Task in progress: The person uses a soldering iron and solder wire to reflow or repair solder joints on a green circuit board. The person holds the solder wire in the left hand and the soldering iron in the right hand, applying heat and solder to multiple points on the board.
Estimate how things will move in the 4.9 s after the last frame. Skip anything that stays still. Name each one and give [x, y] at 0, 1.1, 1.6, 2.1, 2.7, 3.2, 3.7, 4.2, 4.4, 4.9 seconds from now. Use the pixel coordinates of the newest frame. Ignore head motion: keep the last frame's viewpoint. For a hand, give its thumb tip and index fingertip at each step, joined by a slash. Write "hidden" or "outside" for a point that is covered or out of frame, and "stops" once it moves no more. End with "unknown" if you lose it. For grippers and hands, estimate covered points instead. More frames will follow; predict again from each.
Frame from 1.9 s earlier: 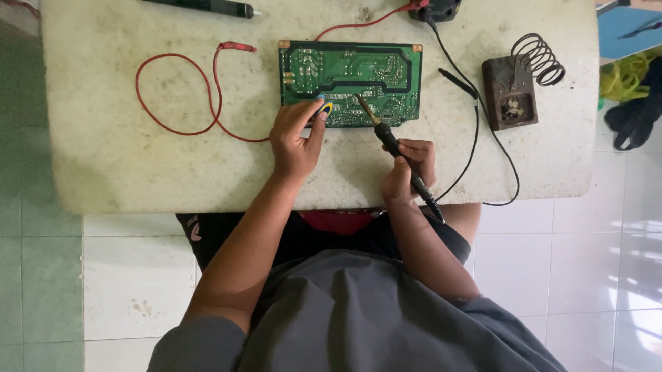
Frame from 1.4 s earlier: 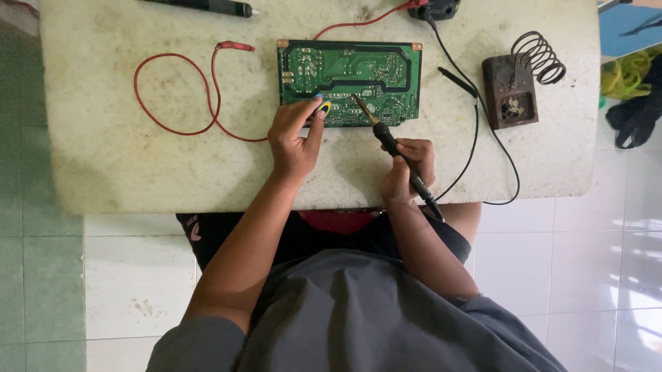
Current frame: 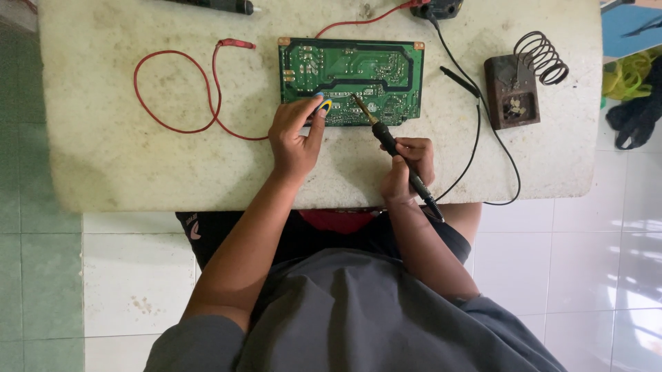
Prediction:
black soldering iron: [395, 152] [395, 151] [395, 152] [394, 151] [394, 151] [394, 151] [407, 147] [388, 121] [378, 122] [368, 122]
blue and yellow solder wire spool: [322, 104] [322, 104] [322, 105] [321, 104] [320, 105] [320, 104] [291, 82] [293, 78] stops
left hand: [323, 109]/[321, 96] [321, 109]/[320, 98] [322, 109]/[321, 97] [322, 109]/[321, 96] [320, 107]/[320, 96] [320, 108]/[319, 96] [288, 89]/[282, 73] [300, 85]/[287, 66] [299, 85]/[287, 66] [294, 84]/[283, 67]
right hand: [397, 154]/[395, 151] [398, 153]/[395, 152] [398, 154]/[395, 153] [397, 155]/[395, 151] [396, 155]/[394, 152] [397, 155]/[395, 150] [416, 155]/[413, 147] [378, 115]/[386, 116] [367, 117]/[376, 122] [360, 117]/[368, 120]

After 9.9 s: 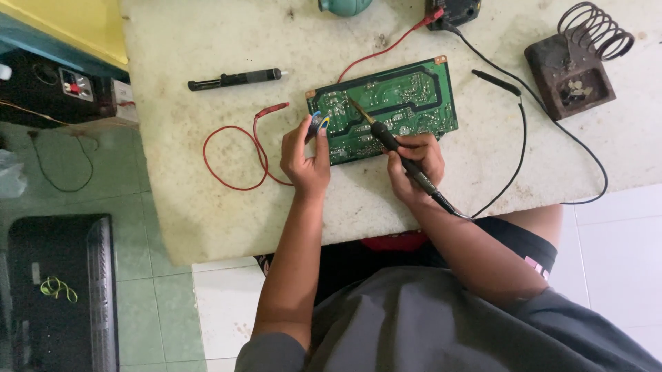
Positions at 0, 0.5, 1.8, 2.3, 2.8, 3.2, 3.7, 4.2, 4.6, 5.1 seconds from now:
black soldering iron: [400, 155] [399, 156] [398, 156] [428, 144] [408, 160] [404, 160] stops
left hand: [321, 128]/[308, 117] [321, 129]/[309, 117] [320, 128]/[309, 118] [324, 135]/[315, 122] [328, 138]/[323, 127] stops
right hand: [390, 149]/[399, 152] [390, 150]/[399, 154] [390, 150]/[397, 153] [434, 147]/[430, 139] [396, 156]/[402, 155] [392, 155]/[396, 153] stops

